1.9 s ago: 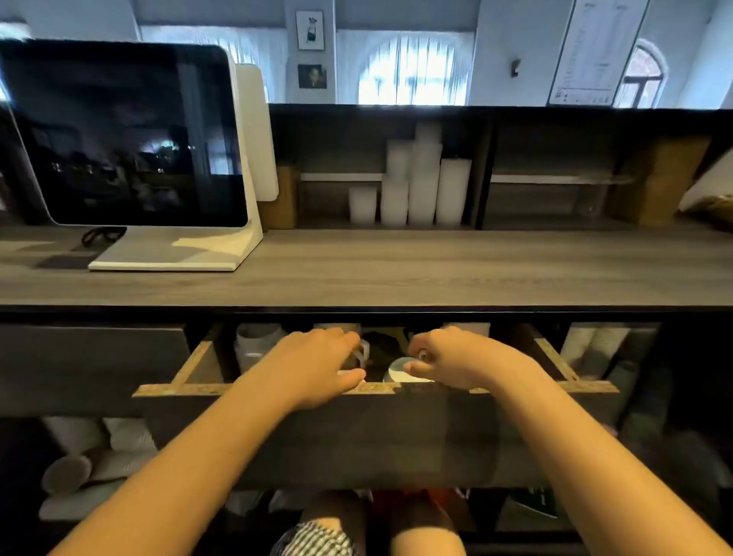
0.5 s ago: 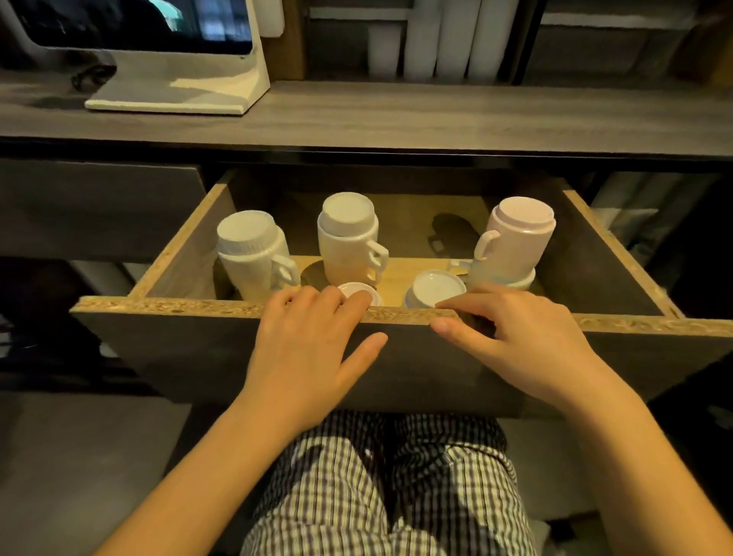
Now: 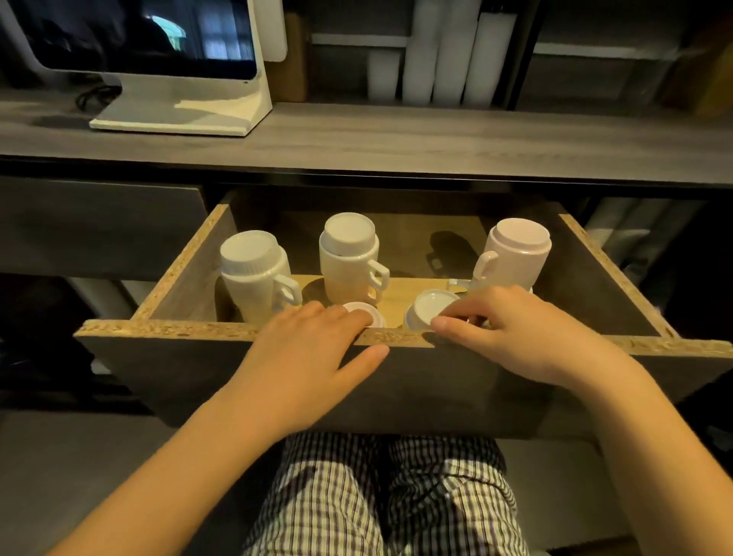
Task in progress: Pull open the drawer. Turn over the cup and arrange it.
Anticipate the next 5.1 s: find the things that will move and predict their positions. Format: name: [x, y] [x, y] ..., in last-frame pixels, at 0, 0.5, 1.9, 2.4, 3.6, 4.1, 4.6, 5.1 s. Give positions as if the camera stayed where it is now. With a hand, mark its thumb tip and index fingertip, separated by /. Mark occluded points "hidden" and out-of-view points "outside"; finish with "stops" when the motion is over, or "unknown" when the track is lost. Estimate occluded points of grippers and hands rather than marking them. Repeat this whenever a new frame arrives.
large white mug: [349, 249] [349, 249] [350, 241] [350, 222] [505, 253] [545, 283] [541, 279] [537, 295]
left hand: [394, 332]/[389, 295] [376, 225]/[373, 195] [364, 246]/[360, 202] [358, 233]/[356, 187] [477, 261]/[487, 231] [467, 328]/[457, 291] [455, 333]/[459, 295] [481, 273]/[450, 215]
right hand: [422, 313]/[422, 318] [398, 240]/[395, 229] [383, 292]/[378, 284] [389, 243]/[381, 239] [503, 264]/[497, 199] [530, 280]/[532, 238] [525, 279]/[527, 242] [526, 304]/[526, 253]

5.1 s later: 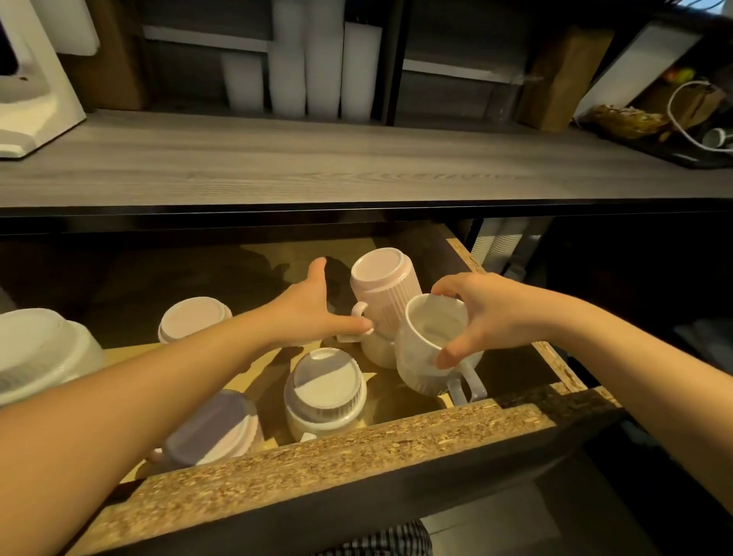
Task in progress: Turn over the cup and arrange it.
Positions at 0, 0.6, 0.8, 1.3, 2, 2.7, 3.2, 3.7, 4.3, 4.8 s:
large white mug: [438, 344] [436, 358] [434, 358] [425, 347] [425, 373] [429, 384] stops
pink ribbed mug: [385, 287] [398, 289] [396, 288] [383, 276] [366, 287] [325, 248] [300, 264] [291, 302] [292, 305] [285, 314]
pink ribbed mug: [195, 323] [195, 323] [195, 323] [195, 323] [195, 323] [195, 323] [195, 323] [202, 342] [201, 340] [236, 261]
left hand: [374, 323]/[332, 252] [401, 301]/[395, 248] [400, 300]/[394, 250] [388, 288]/[381, 236] [369, 300]/[353, 245] [323, 255]/[315, 217] [288, 300]/[292, 250] [224, 350]/[230, 287] [217, 353]/[226, 291] [235, 304]/[224, 221]
right hand: [426, 359]/[420, 291] [439, 380]/[419, 300] [438, 381]/[419, 301] [424, 371]/[415, 294] [422, 395]/[407, 321] [358, 275]/[354, 220] [303, 276]/[303, 223] [268, 314]/[275, 284] [271, 300]/[285, 268] [257, 259]/[246, 249]

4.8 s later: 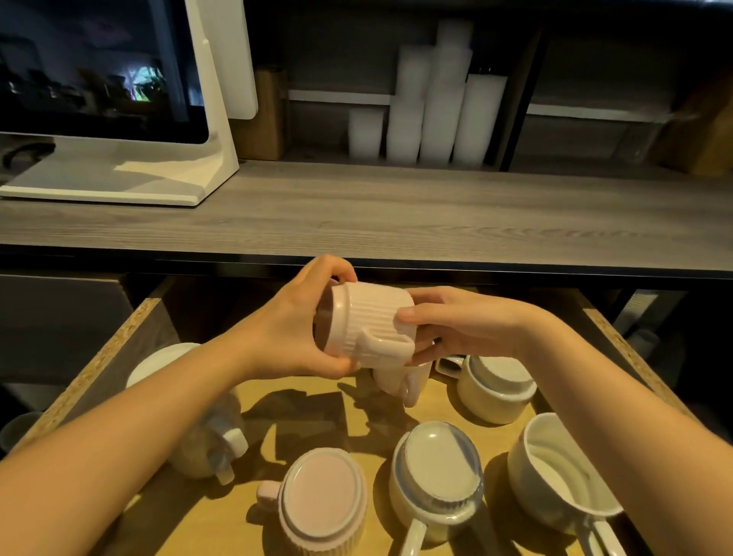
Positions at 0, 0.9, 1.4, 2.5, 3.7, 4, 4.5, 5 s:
pink ribbed mug: [369, 324] [316, 351] [317, 361] [310, 369] [304, 372] stops
large white mug: [181, 390] [181, 390] [186, 415] [148, 419] [221, 332] [257, 374] [243, 409] [158, 459]
small white ribbed mug: [204, 456] [204, 456] [204, 456] [204, 456] [204, 456] [199, 433] [214, 403] [215, 365]
left hand: [358, 364]/[358, 281] [269, 382]/[279, 329] [273, 378]/[277, 333] [213, 425]/[239, 326] [258, 385]/[255, 251] [200, 456]/[233, 359] [208, 411]/[232, 352] [179, 376]/[198, 325]
right hand: [385, 321]/[369, 305] [311, 366]/[310, 307] [303, 376]/[308, 333] [302, 367]/[301, 338] [286, 316]/[285, 278] [281, 351]/[296, 299] [248, 406]/[264, 331] [155, 477]/[192, 378]

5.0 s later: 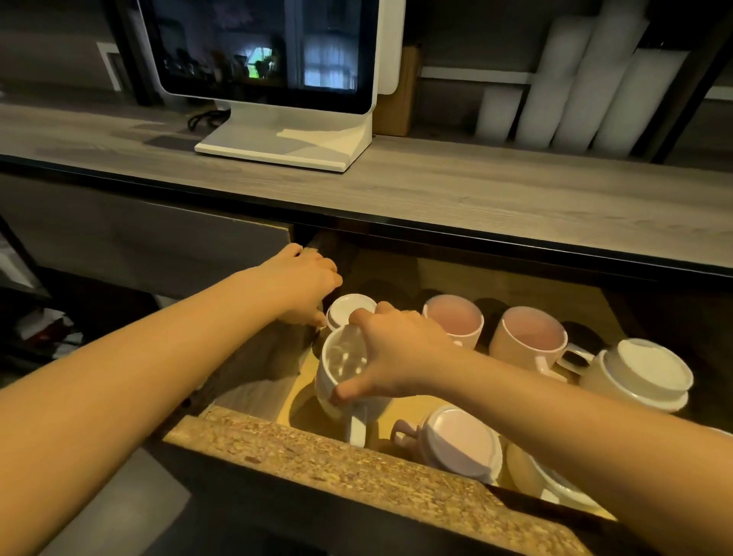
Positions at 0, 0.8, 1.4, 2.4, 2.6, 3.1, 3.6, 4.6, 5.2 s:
large white mug: [353, 373] [340, 391] [334, 391] [331, 396] stops
small white ribbed mug: [350, 318] [350, 318] [350, 318] [350, 318] [350, 318] [350, 318] [350, 318] [355, 330] [390, 347]
pink ribbed mug: [458, 445] [458, 445] [458, 445] [457, 446] [459, 446] [508, 342] [495, 321] [471, 312] [498, 318]
left hand: [330, 317]/[343, 277] [322, 372]/[320, 358] [318, 341]/[319, 350] [430, 372]/[434, 359] [431, 368]/[434, 361] [470, 296]/[465, 346] [480, 309]/[479, 319] [385, 332]/[391, 284] [408, 362]/[402, 311]
right hand: [326, 391]/[345, 320] [354, 386]/[355, 358] [360, 375]/[357, 368] [429, 459]/[420, 404] [433, 460]/[428, 414] [495, 356]/[485, 298] [487, 356]/[477, 270] [456, 328]/[468, 262] [480, 338]/[486, 267]

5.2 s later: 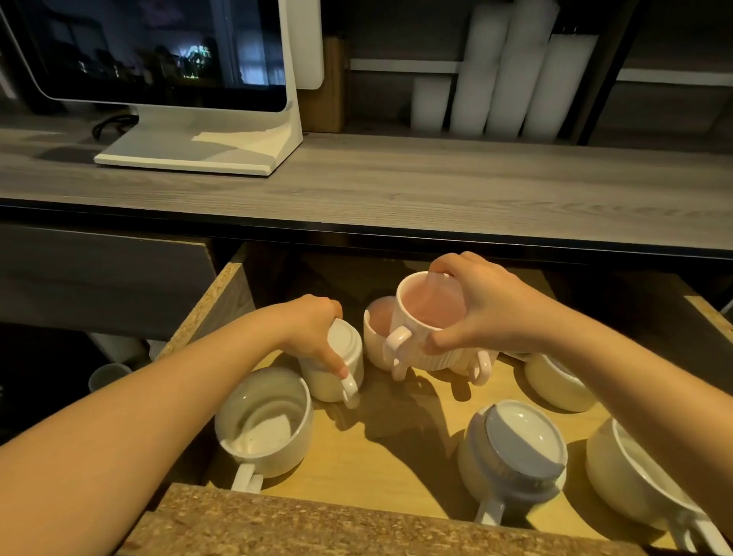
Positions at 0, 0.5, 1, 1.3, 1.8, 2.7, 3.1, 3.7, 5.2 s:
pink ribbed mug: [384, 330] [384, 330] [384, 330] [384, 330] [384, 330] [381, 328] [382, 323] [388, 324] [408, 340]
small white ribbed mug: [332, 360] [376, 436] stops
pink ribbed mug: [432, 320] [451, 310] [370, 293] [322, 308] [308, 318] [305, 320] [306, 317] [306, 333] [308, 313]
large white mug: [561, 382] [561, 382] [561, 382] [561, 382] [561, 382] [561, 382] [561, 382] [561, 382] [645, 340]
left hand: [350, 375]/[344, 319] [390, 456]/[406, 391] [312, 272]/[312, 268] [296, 275]/[296, 288] [285, 306]/[288, 304] [319, 325]/[306, 291] [318, 321]/[303, 292] [357, 318]/[349, 277] [526, 317]/[512, 307]
right hand: [415, 343]/[418, 267] [434, 330]/[442, 255] [358, 316]/[362, 236] [320, 336]/[310, 262] [312, 337]/[296, 291] [373, 340]/[371, 299] [370, 333]/[376, 300] [389, 320]/[393, 284] [581, 355]/[557, 289]

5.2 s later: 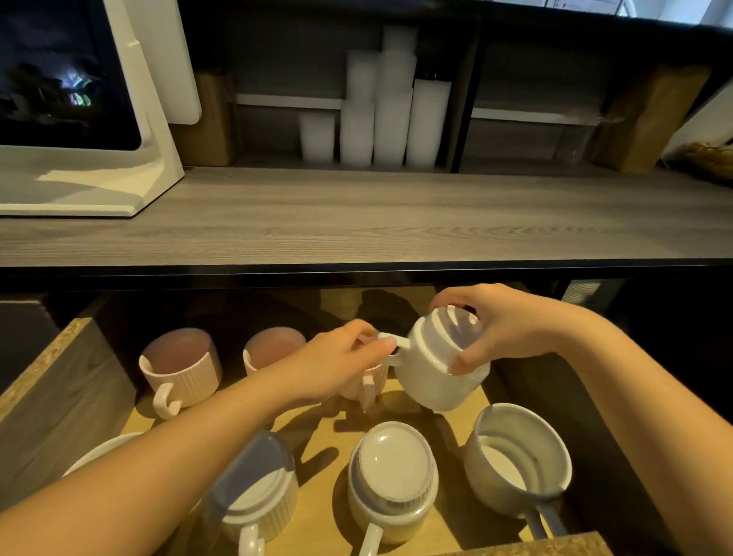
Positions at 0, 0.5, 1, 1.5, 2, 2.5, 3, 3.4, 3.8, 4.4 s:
small white ribbed mug: [252, 487] [252, 487] [252, 487] [252, 487] [252, 487] [252, 487] [252, 487] [259, 491] [203, 402] [180, 371]
large white mug: [443, 359] [418, 341] [408, 344] [399, 344] [376, 336] [355, 355] [316, 388] [344, 385] [323, 406] [264, 465]
left hand: [393, 339]/[389, 329] [378, 306]/[393, 329] [429, 351]/[404, 308] [389, 328]/[383, 292] [367, 349]/[371, 303] [357, 378]/[359, 308] [276, 454]/[286, 375] [279, 518]/[292, 421] [217, 422]/[226, 339] [201, 381]/[186, 308]
right hand: [440, 368]/[421, 308] [424, 362]/[404, 290] [405, 363]/[392, 278] [402, 374]/[388, 293] [391, 368]/[374, 282] [340, 380]/[336, 297] [305, 419]/[310, 330] [330, 415]/[334, 321] [304, 438]/[312, 351] [235, 507]/[254, 404]

